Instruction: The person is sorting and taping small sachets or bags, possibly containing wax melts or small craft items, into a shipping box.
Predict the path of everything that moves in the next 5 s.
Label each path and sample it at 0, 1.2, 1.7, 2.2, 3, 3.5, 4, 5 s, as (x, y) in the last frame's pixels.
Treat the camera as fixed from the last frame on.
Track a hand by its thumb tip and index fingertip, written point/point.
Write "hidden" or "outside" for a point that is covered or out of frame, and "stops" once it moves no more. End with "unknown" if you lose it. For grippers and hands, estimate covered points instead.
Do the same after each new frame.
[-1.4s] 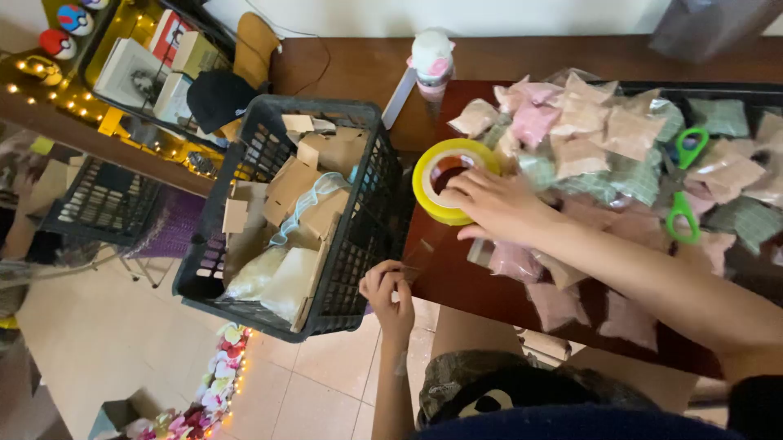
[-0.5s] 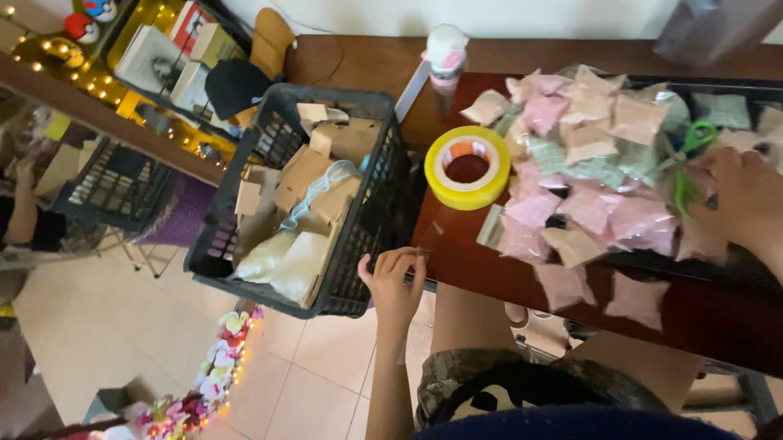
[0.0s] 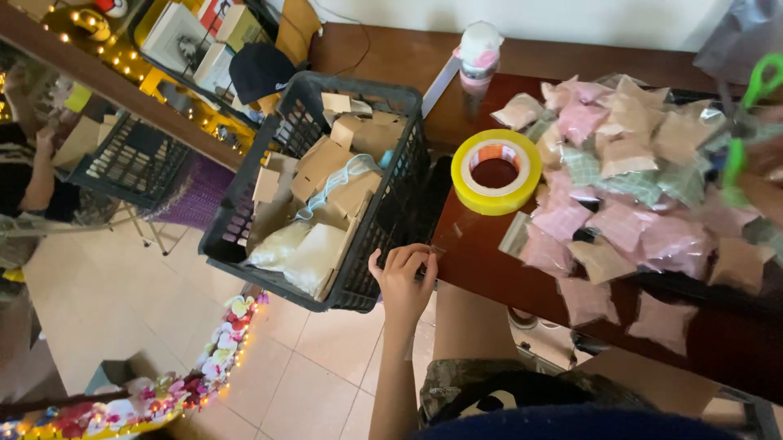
yellow tape roll: (495, 171) (495, 171) (495, 171) (496, 174) (495, 176) (481, 181) (473, 181) (482, 184)
green-handled scissors: (743, 132) (466, 190) (467, 196) (471, 209) (477, 213) (491, 221) (468, 208) (655, 180)
strip of clear tape: (450, 237) (451, 237) (449, 237) (447, 239) (444, 243) (429, 238) (419, 240) (553, 146)
left hand: (432, 254)/(429, 263) (431, 256)/(427, 261) (429, 259)/(425, 262) (428, 259)/(425, 263) (425, 261)/(424, 265) (406, 258)/(415, 262) (396, 258)/(406, 264) (533, 135)/(534, 147)
right hand: (712, 181)/(717, 170) (476, 211)/(458, 173) (498, 192)/(487, 199) (487, 198)/(487, 193) (500, 198)/(497, 193) (509, 212)/(482, 212) (481, 219)/(478, 196) (625, 187)/(619, 174)

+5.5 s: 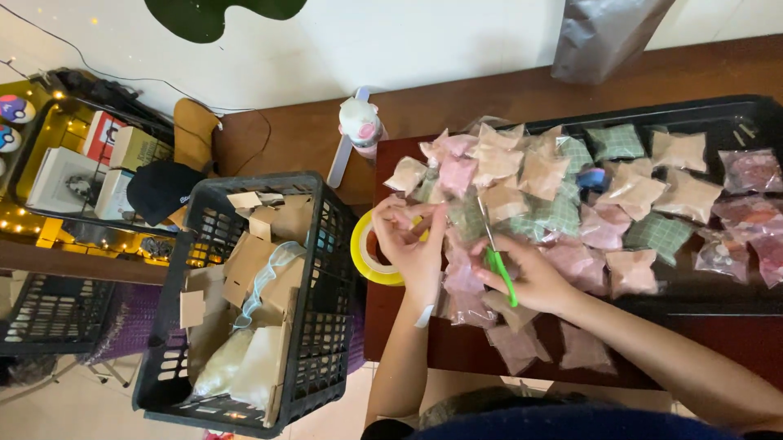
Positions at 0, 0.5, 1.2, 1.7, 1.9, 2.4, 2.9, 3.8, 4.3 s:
green-handled scissors: (494, 254) (479, 279) (485, 257) (487, 258) (486, 259) (484, 271) (485, 278) (493, 264) (491, 264)
strip of clear tape: (422, 213) (416, 217) (444, 217) (441, 219) (441, 218) (427, 218) (435, 222) (458, 209) (451, 221)
left hand: (443, 209)/(406, 216) (444, 218)/(413, 223) (466, 223)/(434, 222) (467, 225)/(436, 224) (465, 225)/(433, 224) (453, 226)/(421, 229) (461, 235)/(432, 234) (473, 238)/(451, 222) (469, 235)/(447, 224)
right hand: (478, 276)/(475, 257) (457, 292)/(464, 259) (468, 293)/(476, 266) (467, 288)/(483, 271) (470, 289)/(478, 266) (468, 298)/(481, 280) (469, 314)/(474, 283) (471, 292)/(478, 265) (469, 290)/(488, 276)

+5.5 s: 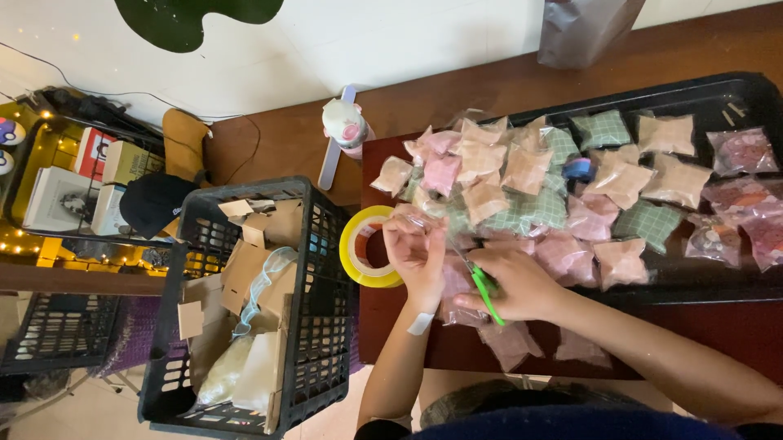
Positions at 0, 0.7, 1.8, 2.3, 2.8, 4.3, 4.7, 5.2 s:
green-handled scissors: (475, 273) (475, 273) (451, 282) (429, 259) (395, 252) (400, 251) (450, 250) (536, 256)
strip of clear tape: (416, 221) (410, 221) (391, 260) (396, 261) (381, 252) (364, 244) (393, 210) (387, 191)
left hand: (443, 231)/(414, 229) (433, 229)/(410, 230) (387, 251)/(392, 255) (384, 247)/(387, 256) (373, 250)/(362, 258) (374, 243)/(355, 228) (401, 213)/(399, 208) (384, 190)/(386, 198)
right hand: (457, 303)/(483, 281) (456, 303)/(468, 260) (441, 296)/(457, 264) (419, 283)/(431, 265) (401, 271)/(411, 253) (420, 245)/(423, 230) (461, 247)/(461, 228) (528, 263)/(526, 223)

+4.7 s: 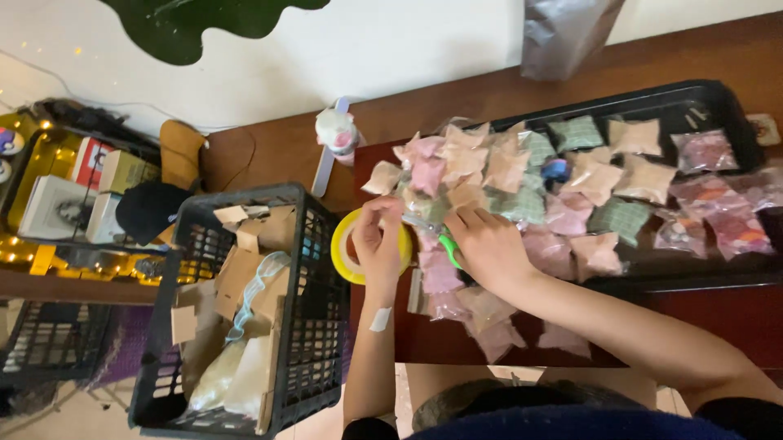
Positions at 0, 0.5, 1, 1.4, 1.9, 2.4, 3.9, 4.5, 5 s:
green-handled scissors: (443, 237) (523, 244) (517, 226) (544, 236) stops
strip of clear tape: (389, 208) (383, 188) (434, 195) (457, 207) (470, 206) (446, 211) (440, 215) stops
beige fabric sachet: (634, 137) (634, 137) (634, 137) (634, 137) (634, 137) (633, 140) (486, 215) (630, 109) (633, 126)
left hand: (397, 210)/(395, 206) (380, 188)/(382, 195) (447, 203)/(433, 187) (475, 213)/(463, 201) (478, 218)/(467, 205) (464, 217)/(451, 201) (467, 234)/(421, 203) (457, 227)/(429, 208) (458, 229)/(431, 207)
right hand: (455, 244)/(454, 225) (519, 258)/(517, 219) (531, 236)/(504, 170) (547, 242)/(510, 172) (498, 213)/(499, 204) (595, 148)/(603, 133) (501, 229)/(485, 155) (615, 127)/(664, 50) (646, 132)/(696, 76)

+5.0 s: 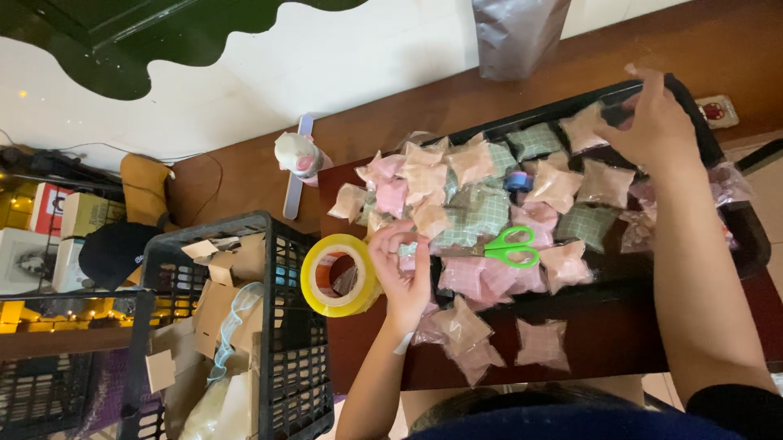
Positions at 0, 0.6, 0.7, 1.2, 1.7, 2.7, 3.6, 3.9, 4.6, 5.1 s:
strip of clear tape: (404, 237) (416, 237) (418, 237) (433, 237) (435, 232) (442, 235) (440, 243) (446, 241) (404, 239) (407, 240)
beige fabric sachet: (604, 185) (602, 173) (564, 180) (469, 237) (607, 168) stops
pink fabric sachet: (533, 221) (533, 221) (533, 221) (533, 221) (533, 221) (561, 243) (464, 258) (465, 254) (451, 234) (458, 238)
left hand: (424, 245)/(394, 226) (437, 246)/(412, 225) (441, 246)/(417, 228) (462, 257)/(422, 223) (454, 247)/(429, 219) (463, 252)/(440, 224) (468, 262)/(427, 227) (470, 263)/(438, 229) (433, 240)/(395, 225) (439, 245)/(402, 232)
right hand: (598, 130)/(637, 74) (594, 157)/(615, 79) (568, 170)/(579, 90) (470, 229)/(455, 162) (604, 148)/(640, 112) (581, 241)/(597, 196) (481, 267)/(473, 228) (483, 266)/(468, 230) (477, 248)/(471, 256) (469, 249)/(465, 257)

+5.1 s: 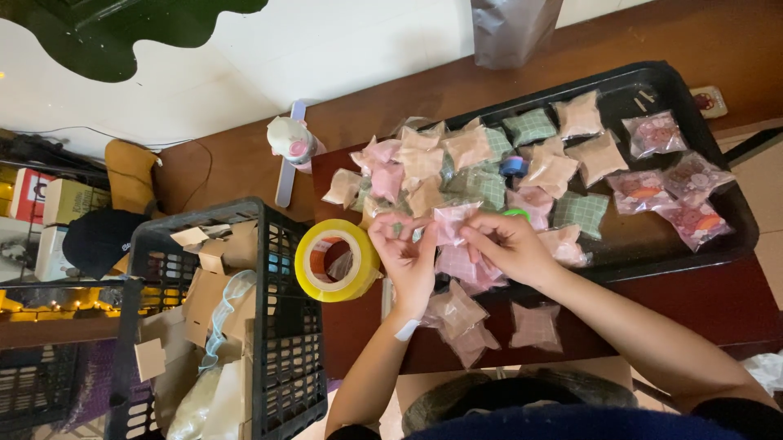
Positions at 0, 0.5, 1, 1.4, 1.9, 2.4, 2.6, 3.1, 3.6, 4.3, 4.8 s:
strip of clear tape: (404, 225) (412, 227) (410, 223) (409, 222) (420, 218) (410, 215) (409, 217) (435, 232) (442, 237) (455, 238) (458, 231)
pink fabric sachet: (454, 224) (457, 222) (458, 228) (453, 228) (503, 181) stops
sachet with pink buttons: (655, 134) (655, 134) (655, 134) (655, 134) (655, 134) (644, 131) (641, 127) (511, 174) (476, 218) (474, 229) (474, 227)
left hand: (435, 230)/(399, 217) (443, 235)/(405, 217) (436, 231)/(411, 211) (434, 230)/(405, 209) (441, 232)/(413, 203) (426, 226)/(404, 205) (423, 225)/(408, 207) (444, 235)/(441, 227) (451, 241)/(448, 234) (460, 243)/(458, 232) (468, 241)/(441, 211)
right hand: (465, 234)/(461, 242) (466, 227)/(470, 239) (459, 249)/(463, 210) (461, 239)/(455, 207) (513, 177)/(524, 144) (626, 157)/(648, 122) (633, 143)/(660, 100) (515, 193)/(501, 155) (487, 240)/(471, 198) (475, 252)/(465, 210) (475, 240)/(467, 217)

